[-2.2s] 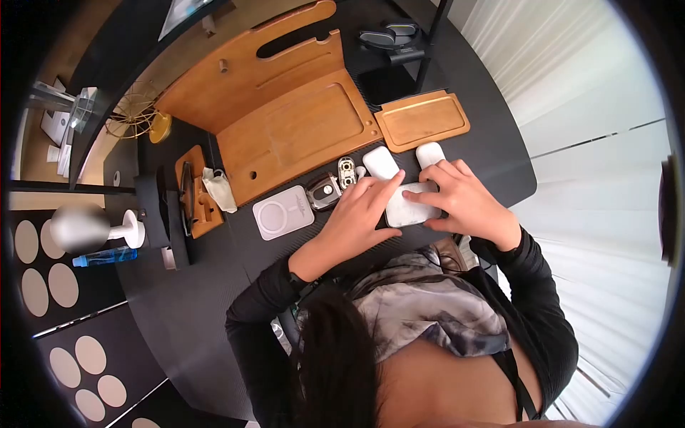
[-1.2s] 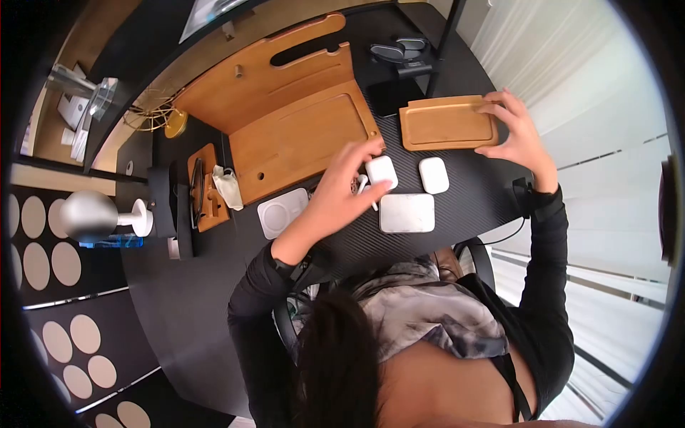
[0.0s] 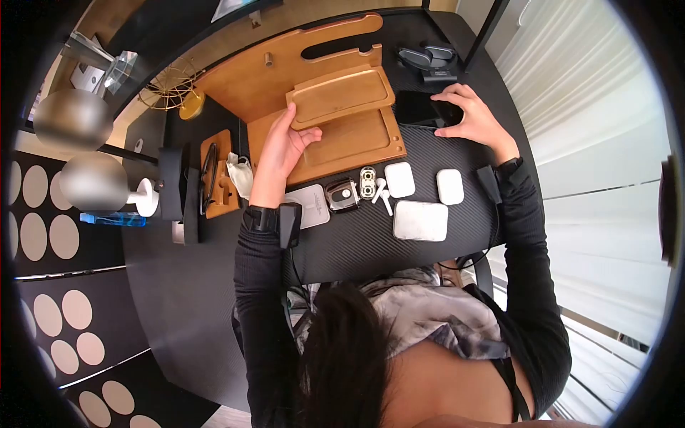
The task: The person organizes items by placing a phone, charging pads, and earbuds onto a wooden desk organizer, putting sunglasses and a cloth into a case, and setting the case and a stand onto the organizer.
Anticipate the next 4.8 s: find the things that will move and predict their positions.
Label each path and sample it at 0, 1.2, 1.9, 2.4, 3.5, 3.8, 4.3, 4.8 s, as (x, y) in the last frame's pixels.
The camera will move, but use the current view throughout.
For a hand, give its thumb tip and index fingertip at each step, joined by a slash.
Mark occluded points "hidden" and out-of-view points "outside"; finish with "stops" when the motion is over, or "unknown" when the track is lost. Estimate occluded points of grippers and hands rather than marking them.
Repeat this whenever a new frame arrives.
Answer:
small wooden tray: (340, 96) (328, 116) (342, 108) stops
black smartphone: (427, 110) (323, 93) (335, 91) (337, 92) stops
dark strap watch: (427, 58) (427, 58) (417, 57) (370, 34) (378, 39) stops
silver rectangular power bank: (421, 221) (421, 221) (421, 221) (421, 221) (417, 219) (414, 210) (354, 143) (343, 121)
left hand: (288, 103)/(306, 105) (288, 110)/(304, 100) (315, 116)/(284, 88) (320, 118)/(299, 91) (276, 115)/(266, 93) (290, 203)/(293, 169) (303, 244)/(313, 208) (301, 240)/(308, 212)
right hand: (440, 133)/(434, 98) (341, 111)/(338, 85) (425, 85)/(422, 62) (394, 70)/(379, 41) (428, 242)/(406, 206) (421, 235)/(402, 197) (373, 161)/(359, 144) (347, 146)/(348, 113)

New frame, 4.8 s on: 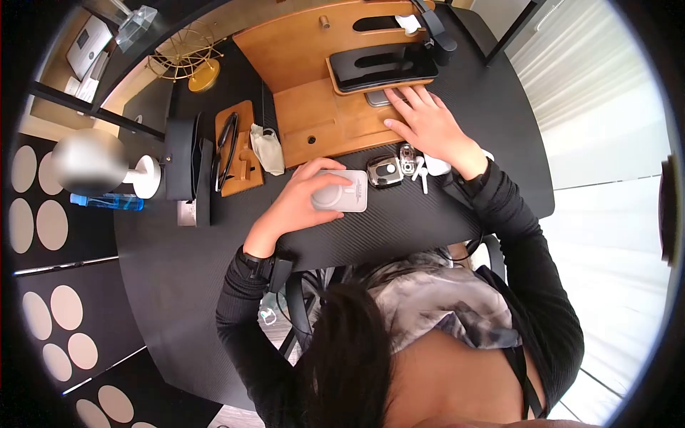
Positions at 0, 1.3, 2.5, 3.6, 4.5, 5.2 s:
silver rectangular power bank: (383, 97) (398, 94) stops
white magnetic charging pad: (339, 190) (372, 122) stops
white square earbuds case: (437, 165) (437, 165) (439, 159) (393, 151) (372, 165) (394, 160)
white rounded earbuds case: (487, 156) (467, 121) (482, 128) stops
white earbud: (417, 167) (417, 167) (417, 167) (417, 167) (417, 171) (411, 152)
left hand: (337, 217)/(349, 187) (376, 145)/(376, 119) (444, 180)/(441, 141) (395, 157)/(392, 121) (394, 169)/(391, 140) (400, 165)/(401, 134)
right hand: (390, 121)/(391, 89) (445, 136)/(449, 115) (449, 121)/(454, 119) (430, 159)/(423, 151) (429, 168)/(424, 162) (425, 158)/(419, 148)

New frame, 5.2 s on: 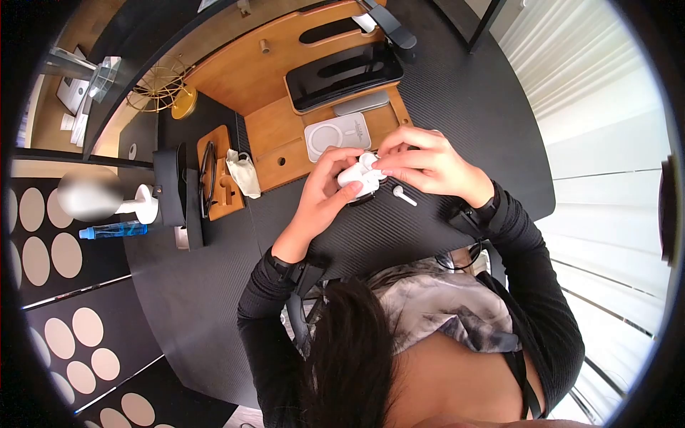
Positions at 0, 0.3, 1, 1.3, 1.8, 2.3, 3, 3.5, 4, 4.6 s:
white rounded earbuds case: (435, 146) (435, 146) (435, 146) (435, 146) (435, 146) (435, 146) (389, 162) (367, 177) (370, 181) (372, 190)
white earbud: (404, 195) (404, 195) (396, 183) (390, 152) (375, 171) hidden hidden hidden hidden hidden
left hand: (363, 184)/(361, 150) (368, 189)/(365, 154) (369, 191)/(366, 144) (366, 189)/(360, 147) (369, 193)/(364, 151) (364, 187)/(358, 154) (374, 202)/(359, 146) (378, 198)/(368, 150) (372, 201)/(363, 149) (369, 204)/(359, 156)
right hand: (387, 175)/(377, 166) (378, 179)/(371, 173) (403, 191)/(391, 185) (388, 164)/(385, 148) (381, 174)/(372, 162) (419, 134)/(423, 117) (383, 161)/(369, 145) (372, 177)/(359, 131) (369, 179)/(360, 130) (367, 187)/(358, 150)

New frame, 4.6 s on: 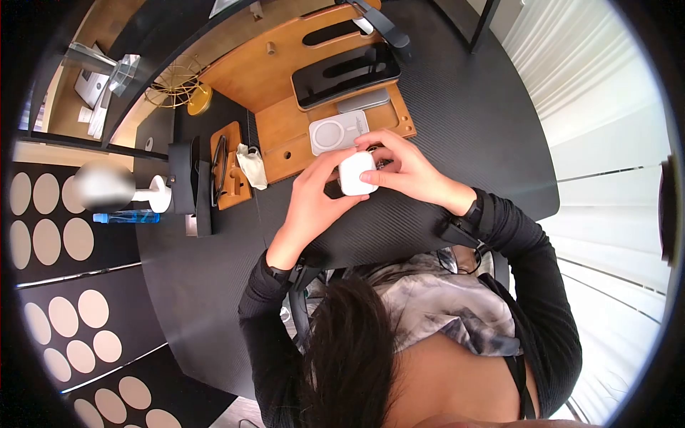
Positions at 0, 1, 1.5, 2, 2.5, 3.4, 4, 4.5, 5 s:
white magnetic charging pad: (339, 132) (339, 132) (339, 132) (339, 132) (339, 132) (334, 134) (323, 136) stops
white square earbuds case: (354, 177) (324, 112) stops
black and silver gadget case: hidden (356, 181) (358, 182) (357, 178) (359, 181) (393, 117) (380, 114) stops
small silver earbud holder: hidden hidden (380, 163) (375, 172) (372, 177) hidden hidden hidden hidden
black leather sunglasses case: (184, 178) (184, 178) (184, 178) (184, 178) (184, 178) (184, 178) (184, 178) (192, 174) (167, 208)
left hand: (365, 195)/(355, 148) (321, 120)/(303, 88) (358, 204)/(360, 168) (362, 196)/(354, 162) (362, 199)/(354, 167) (334, 163)/(330, 145) (309, 157)/(312, 143) (194, 188)/(168, 176) (174, 219)/(150, 213)
right hand: (362, 178)/(355, 144) (372, 200)/(352, 176) (392, 184)/(380, 165) (386, 188)/(385, 180) (381, 196)/(353, 161) (395, 139)/(393, 114) (396, 127)/(388, 112) (387, 125)/(377, 117) (220, 170)/(211, 169)

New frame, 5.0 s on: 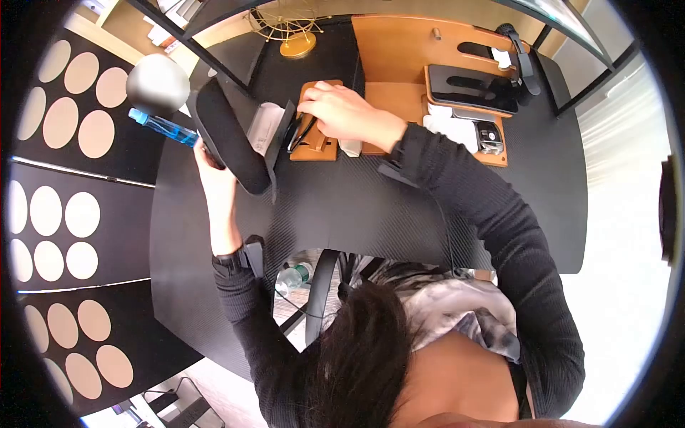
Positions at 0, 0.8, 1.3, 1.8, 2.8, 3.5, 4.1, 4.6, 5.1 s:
black leather sunglasses case: (230, 134) (291, 117) (329, 78) (358, 84) (287, 85) (309, 108) (333, 108) (330, 119) (347, 128)
black sunglasses: (303, 126) (392, 48) (387, 61) (377, 114) hidden hidden hidden hidden hidden
cream cleaning cloth: (350, 146) (350, 146) (350, 146) (352, 139) (357, 125) (349, 71) (370, 109) hidden hidden
left hand: (238, 148)/(210, 130) (310, 140)/(270, 115) (350, 110)/(306, 83) (375, 131)/(330, 86) (281, 91)/(260, 80) (347, 143)/(335, 117) (351, 145)/(333, 105) (343, 142)/(335, 101) (355, 181)/(342, 99)
right hand: (317, 117)/(306, 113) (376, 90)/(368, 60) (391, 100)/(399, 64) (386, 131)/(377, 96) (368, 129)/(364, 122) (377, 132)/(349, 91) (362, 161)/(347, 87) (399, 137)/(384, 110) (379, 143)/(393, 130)

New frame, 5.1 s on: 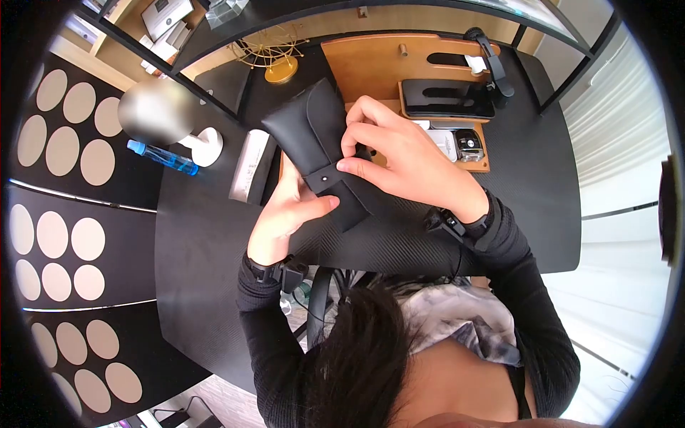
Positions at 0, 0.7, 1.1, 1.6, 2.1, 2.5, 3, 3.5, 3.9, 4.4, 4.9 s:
black leather sunglasses case: (319, 153) (352, 130) (369, 100) (371, 84) (369, 56) (367, 54) (366, 54) (359, 58) stops
gray folding glasses case: (253, 167) (253, 167) (249, 166) (315, 118) (374, 98) (370, 99) stops
wooden phone stand: (304, 141) (304, 141) (304, 141) (304, 141) (304, 141) (304, 141) (304, 141) (304, 141) (305, 143) (306, 144) (341, 109)
small wooden ledge piece: hidden (302, 153) (302, 153) (303, 152) (304, 152) (304, 151) (303, 159) (301, 161) (307, 165) (301, 165) (358, 139)
metal ring with white tag: hidden hidden (334, 149) (334, 149) (334, 149) (334, 149) (334, 149) (334, 149) (333, 143) (330, 148) (380, 103)
left hand: (329, 202)/(313, 126) (289, 163)/(275, 120) (260, 177)/(232, 143) (315, 143)/(301, 120) (324, 138)/(312, 105) (287, 174)/(297, 151) (291, 167)/(294, 158) (281, 166)/(283, 150) (289, 164)/(284, 139) (282, 160)/(286, 141) (347, 154)/(341, 115)
right hand: (345, 166)/(356, 152) (369, 127)/(372, 115) (378, 121)/(367, 90) (379, 90)/(366, 73) (371, 107)/(369, 62) (370, 104)/(371, 61) (373, 105)/(371, 60) (354, 129)/(344, 109) (342, 165)/(336, 156) (333, 154)/(327, 141) (386, 105)/(379, 93)

